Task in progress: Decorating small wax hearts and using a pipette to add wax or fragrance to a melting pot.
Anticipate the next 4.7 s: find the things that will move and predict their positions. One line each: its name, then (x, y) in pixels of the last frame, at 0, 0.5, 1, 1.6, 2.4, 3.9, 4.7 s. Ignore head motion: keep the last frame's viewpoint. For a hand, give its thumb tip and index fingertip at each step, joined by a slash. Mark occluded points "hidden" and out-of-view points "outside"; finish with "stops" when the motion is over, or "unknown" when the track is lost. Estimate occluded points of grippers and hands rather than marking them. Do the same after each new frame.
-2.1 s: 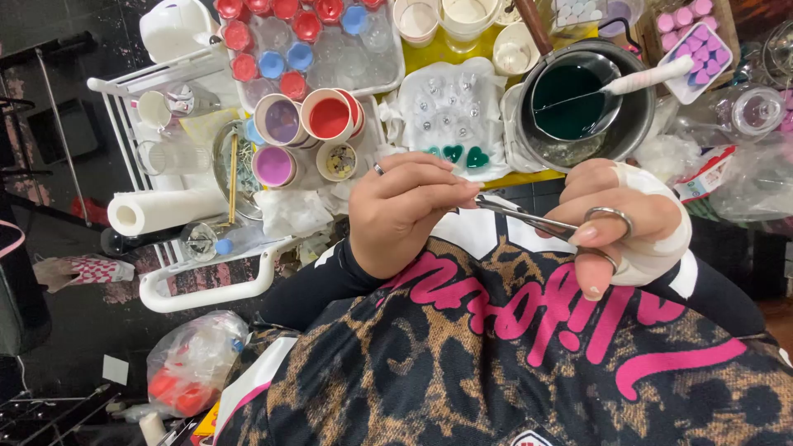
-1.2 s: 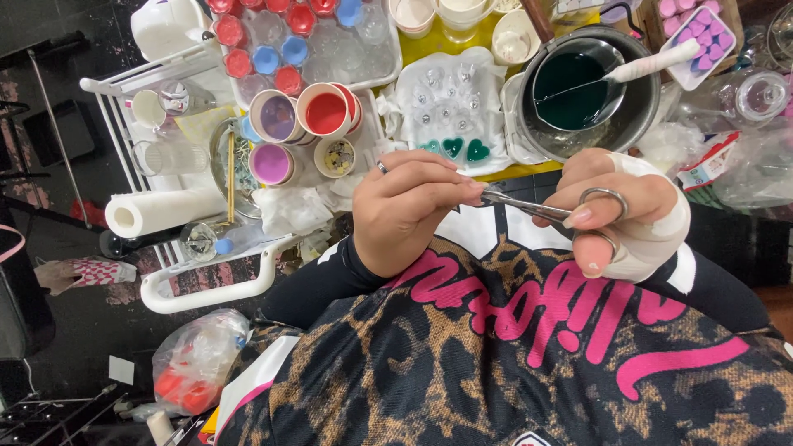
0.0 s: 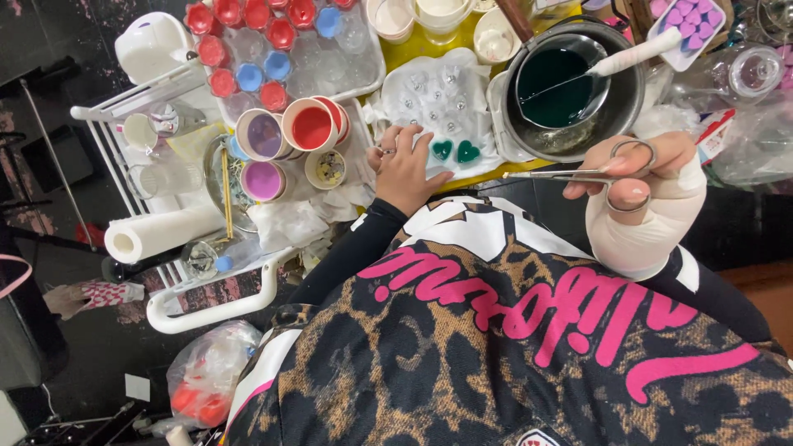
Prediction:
small metal scissors: (572, 175) (571, 182) (560, 176) (560, 229) (533, 220) stops
green wax heart: (442, 150) (443, 149) (447, 169) (477, 222) (485, 227) stops
left hand: (448, 178)/(431, 138) (443, 167)/(431, 143) (450, 185)/(434, 160) (481, 231)/(467, 190) (489, 240)/(473, 199) stops
right hand: (631, 198)/(623, 171) (624, 194)/(618, 179) (608, 183)/(609, 166) (570, 263)/(592, 224) (512, 238)/(550, 212) (519, 235)/(559, 205) (515, 241)/(558, 204)

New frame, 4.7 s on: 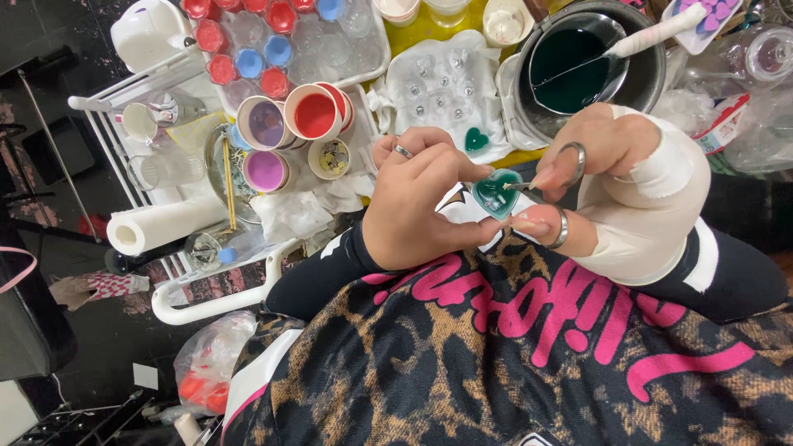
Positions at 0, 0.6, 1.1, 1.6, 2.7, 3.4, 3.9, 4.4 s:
small metal scissors: (540, 191) (537, 195) (540, 202) (545, 202) (559, 201) (556, 201) (565, 205) (551, 202)
right hand: (522, 217)/(568, 177) (516, 231)/(562, 176) (521, 248)/(563, 189) (534, 255)/(570, 189) (555, 224)/(590, 189) (550, 230)/(584, 197) (565, 231)/(600, 193) (546, 228)/(577, 192)

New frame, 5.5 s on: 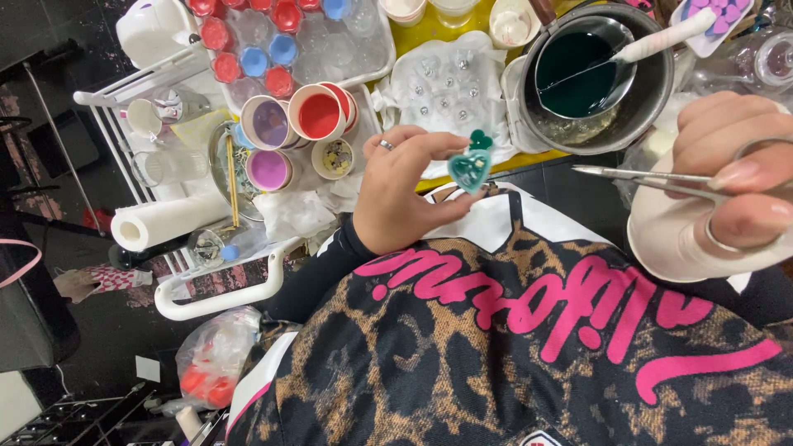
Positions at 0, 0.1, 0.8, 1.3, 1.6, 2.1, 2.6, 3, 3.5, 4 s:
small metal scissors: (657, 180) (657, 176) (649, 189) (663, 186) (662, 178) (597, 148) (565, 161) (525, 184) (534, 232) (531, 222)
green wax heart: (470, 171) (457, 167) (450, 146) (451, 135) stops
paper cup of small decorations: (333, 157) (333, 157) (333, 157) (333, 157) (333, 157) (325, 151) (333, 186) hidden hidden hidden
left hand: (474, 193)/(462, 147) (460, 190)/(452, 151) (447, 162)/(442, 138) (446, 156)/(436, 132) (442, 166)/(428, 134) (358, 166)/(305, 158) (381, 182)/(323, 162) (455, 211)/(393, 140) (500, 245)/(452, 185) (499, 245)/(445, 186)
right hand: (771, 221)/(727, 168) (762, 204)/(727, 158) (709, 204)/(712, 178) (735, 204)/(732, 170) (735, 192)/(730, 159) (661, 155)/(644, 133) (631, 178)/(609, 138) (564, 232)/(561, 167) (549, 303)/(562, 237) (542, 288)/(565, 228)

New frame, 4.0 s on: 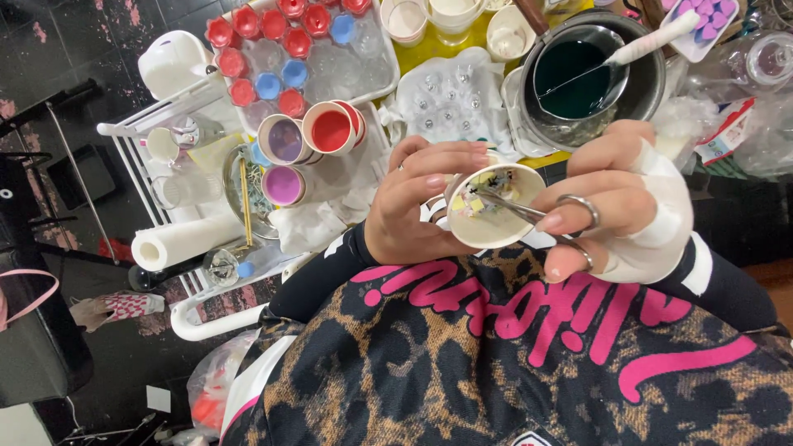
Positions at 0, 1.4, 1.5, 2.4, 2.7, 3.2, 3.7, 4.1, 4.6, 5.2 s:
small metal scissors: (527, 213) (509, 215) (515, 214) (482, 203) (480, 200) (481, 191) (478, 198) (475, 198) (502, 188) (537, 145)
paper cup of small decorations: (494, 204) (470, 193) (467, 192) (431, 161) (430, 159) (430, 161) (423, 161) (431, 161) (410, 160) (337, 172)
left hand: (500, 239)/(444, 181) (499, 253)/(443, 177) (499, 251)/(439, 176) (491, 187)/(399, 184) (494, 188)/(398, 183) (492, 191)/(394, 183) (489, 191)/(390, 188) (488, 190)/(391, 192) (479, 191)/(373, 184) (366, 183)/(321, 172)
right hand: (541, 275)/(558, 216) (533, 275)/(532, 221) (544, 274)/(540, 216) (490, 241)/(507, 195) (491, 237)/(507, 193) (503, 211)/(517, 184) (489, 243)/(515, 190) (489, 236)/(507, 191) (527, 216)/(545, 176) (589, 140)/(592, 123)

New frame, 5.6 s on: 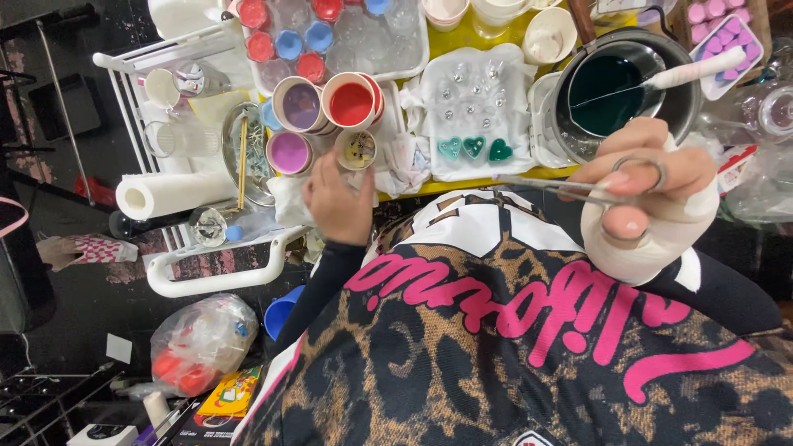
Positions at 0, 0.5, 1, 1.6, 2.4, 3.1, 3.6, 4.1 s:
small metal scissors: (570, 188) (556, 215) (582, 244) (593, 242) (590, 245) (655, 203) (662, 213) (656, 208)
tiny purple decoration: (496, 178) (492, 187) (505, 188) (523, 202) (524, 204) (584, 183) (593, 193) (589, 191)
left hand: (374, 174)/(325, 153) (481, 185)/(509, 186) (493, 184)/(522, 189) (506, 198)/(535, 205) (509, 201)/(533, 205) (487, 183)/(486, 143) (474, 171)/(491, 136) (477, 169)/(487, 140)
right hand: (612, 229)/(626, 178) (563, 263)/(587, 208) (580, 313)/(616, 246) (611, 316)/(636, 243) (596, 308)/(616, 249) (700, 245)/(713, 200) (712, 245)/(709, 216) (704, 241)/(706, 208)

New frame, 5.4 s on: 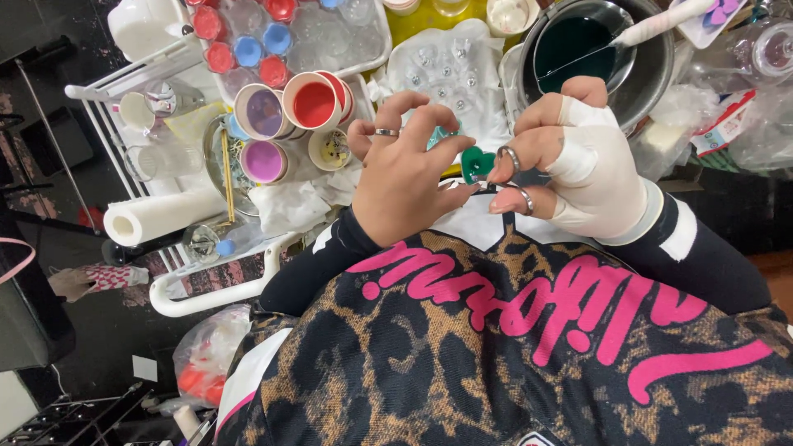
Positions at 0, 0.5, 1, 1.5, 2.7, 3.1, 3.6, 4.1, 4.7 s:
small metal scissors: (503, 182) (497, 182) (496, 183) (497, 184) (497, 188) (496, 189) (504, 188) (572, 164) (609, 166)
green wax heart: (477, 165) (472, 165) (473, 164) (473, 164) (472, 167) (471, 168) (474, 169) (477, 167) (467, 131)
tiny purple decoration: (476, 170) (472, 173) (473, 174) (474, 174) (474, 175) (473, 176) (475, 176) (471, 175) (461, 141)
left hand: (468, 184)/(469, 149) (465, 182)/(470, 148) (465, 185)/(469, 148) (466, 182)/(470, 147) (470, 178)/(471, 146) (471, 178)/(471, 148) (470, 186)/(474, 149) (469, 192)/(469, 153) (460, 154)/(456, 123)
right hand: (489, 218)/(504, 173) (484, 213)/(498, 170) (482, 213)/(497, 173) (483, 219)/(499, 173) (483, 225)/(496, 173) (483, 224)/(498, 172) (489, 224)/(506, 170) (609, 191)/(638, 137) (642, 192)/(664, 144)

